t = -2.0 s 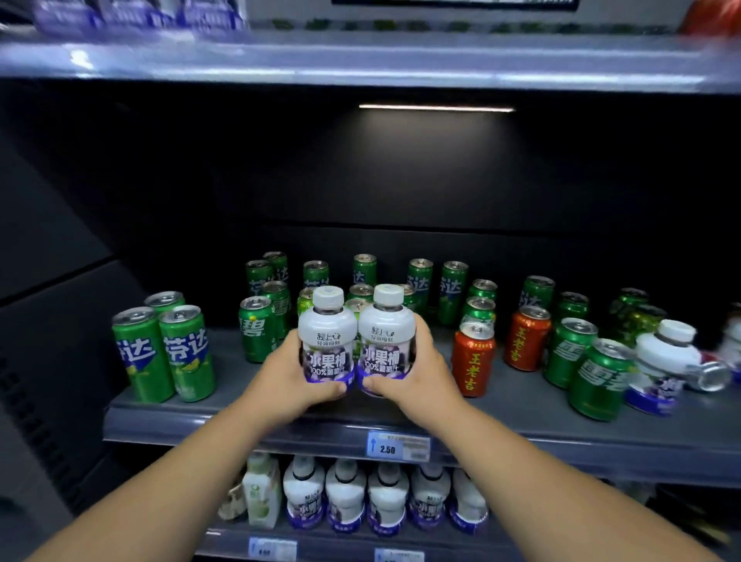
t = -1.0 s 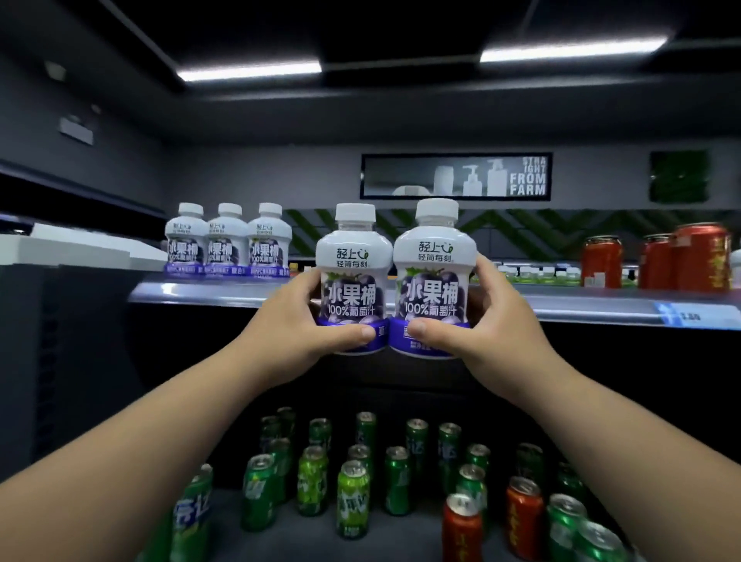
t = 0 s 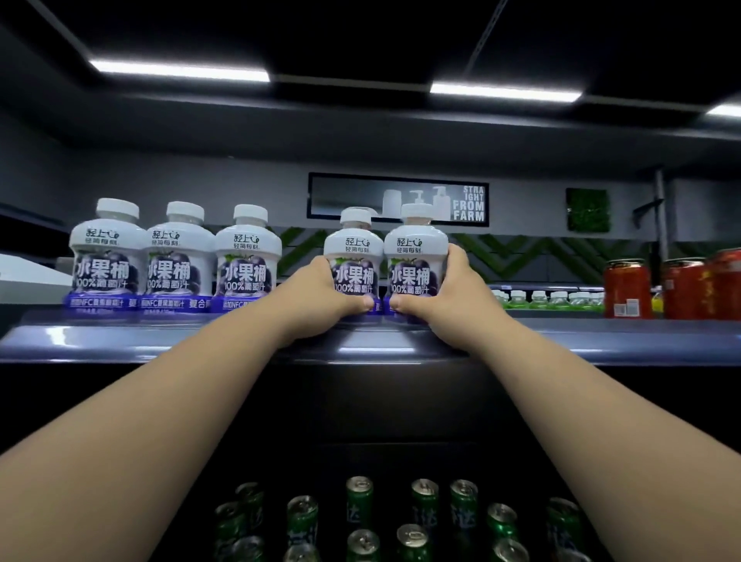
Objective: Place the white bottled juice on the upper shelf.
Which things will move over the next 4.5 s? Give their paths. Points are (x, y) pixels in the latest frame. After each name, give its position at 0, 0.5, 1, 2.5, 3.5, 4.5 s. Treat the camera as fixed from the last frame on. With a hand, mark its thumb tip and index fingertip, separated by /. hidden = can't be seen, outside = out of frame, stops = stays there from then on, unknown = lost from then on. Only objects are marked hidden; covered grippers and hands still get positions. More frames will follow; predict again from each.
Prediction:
white grape juice bottle: (354, 262) (346, 264) (311, 263) stops
white grape juice bottle: (416, 260) (410, 265) (376, 264) stops
left hand: (378, 300)/(341, 276) (292, 300)/(279, 265) (295, 298)/(282, 304) (282, 316)/(277, 299) (293, 335)/(305, 299) (524, 555)/(489, 513)
right hand: (388, 302)/(431, 254) (385, 289)/(432, 275) (354, 292)/(396, 275) (349, 295)/(393, 282) (339, 329)/(362, 263) outside/(589, 477)

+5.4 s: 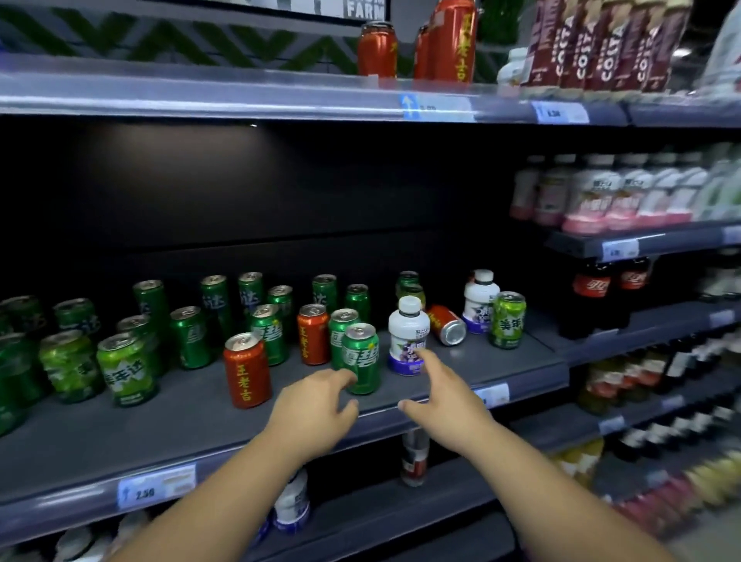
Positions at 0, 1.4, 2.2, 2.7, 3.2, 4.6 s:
white grape juice bottle: (408, 336) (450, 321) (429, 328) (421, 330) (424, 331) (448, 294)
white grape juice bottle: (480, 301) (480, 301) (480, 301) (480, 301) (497, 310) (507, 279)
lime green soda can: (507, 320) (505, 319) (465, 340) stops
left hand: (357, 396)/(357, 372) (459, 338)/(444, 296) (439, 341)/(409, 298) (436, 345)/(398, 311) (439, 345)/(408, 316) (469, 318)/(431, 275)
right hand: (398, 400)/(414, 343) (504, 319)/(509, 288) (491, 309)/(489, 294) (476, 308)/(481, 279) (494, 316)/(497, 290) (501, 302)/(516, 257)

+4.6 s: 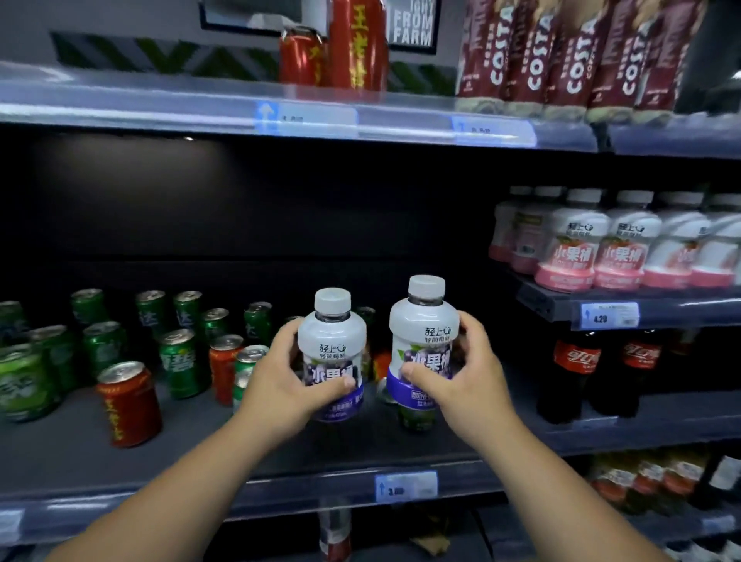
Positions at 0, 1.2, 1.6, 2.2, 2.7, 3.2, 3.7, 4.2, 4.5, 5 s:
white grape juice bottle: (332, 355) outside outside outside outside outside outside outside stops
white grape juice bottle: (423, 343) outside outside (60, 8) (37, 0) outside outside outside outside outside
left hand: (352, 390)/(325, 326) outside outside outside outside outside outside outside outside outside
right hand: (403, 373)/(437, 316) outside outside (25, 17)/(109, 12) (5, 19)/(94, 4) outside/(37, 12) outside outside outside outside

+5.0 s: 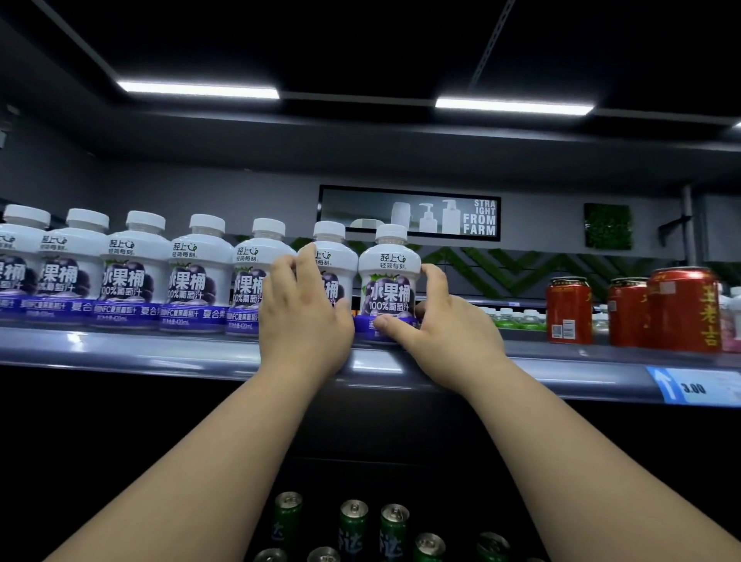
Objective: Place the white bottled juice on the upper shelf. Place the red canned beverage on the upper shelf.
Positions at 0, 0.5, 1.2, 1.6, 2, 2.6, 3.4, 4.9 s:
white grape juice bottle: (329, 279) (328, 279) (378, 291) stops
red herbal tea can: outside outside outside outside outside outside outside (550, 296)
red herbal tea can: outside outside outside outside outside outside outside (593, 304)
left hand: (342, 297)/(306, 245) (340, 298)/(306, 245) outside/(380, 498) outside outside outside outside (540, 263)/(511, 235)
right hand: (375, 315)/(422, 265) (376, 315)/(426, 261) outside/(474, 487) outside outside outside outside (591, 275)/(606, 239)

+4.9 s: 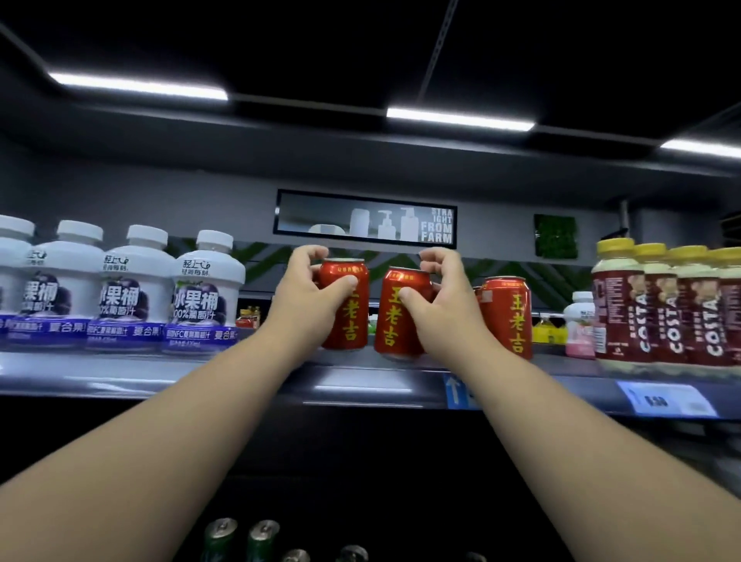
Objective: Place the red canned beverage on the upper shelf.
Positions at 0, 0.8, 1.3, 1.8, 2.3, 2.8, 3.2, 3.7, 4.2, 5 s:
red herbal tea can: (344, 304) (355, 308) (361, 310) (368, 308) (383, 310) (382, 308) (378, 308) (369, 306) (353, 305) (353, 312)
red herbal tea can: (403, 312) (408, 313) (420, 314) (446, 316) (465, 322) (481, 324) stops
red herbal tea can: (505, 317) (505, 317) (505, 317) (505, 317) (505, 317) (508, 317) (486, 315) (480, 312) (461, 313) (465, 314)
left hand: (353, 270)/(329, 242) (381, 319)/(343, 268) (392, 319)/(347, 261) (399, 316)/(348, 255) (425, 323)/(362, 254) (425, 325)/(367, 249) (418, 321)/(366, 250) (397, 315)/(350, 248) (384, 310)/(334, 247) (407, 314)/(355, 243)
right hand: (403, 282)/(419, 247) (385, 328)/(428, 266) (410, 318)/(437, 271) (416, 313)/(454, 275) (433, 311)/(462, 272) (490, 325)/(545, 273) (470, 316)/(511, 281) (459, 326)/(512, 275) (446, 327)/(490, 273) (446, 328)/(495, 277)

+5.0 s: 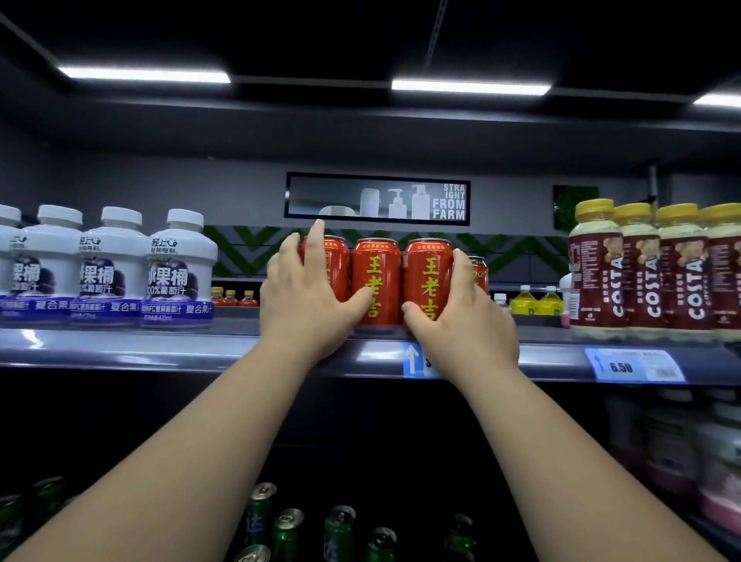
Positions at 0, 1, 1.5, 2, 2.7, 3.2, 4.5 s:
red herbal tea can: hidden outside outside outside outside outside (402, 557)
red herbal tea can: hidden outside outside outside outside outside (487, 553)
left hand: (368, 284)/(315, 216) outside outside outside outside outside outside/(407, 483)
right hand: (407, 297)/(459, 245) outside outside outside outside/(562, 530) outside/(559, 532) (472, 552)/(483, 451)

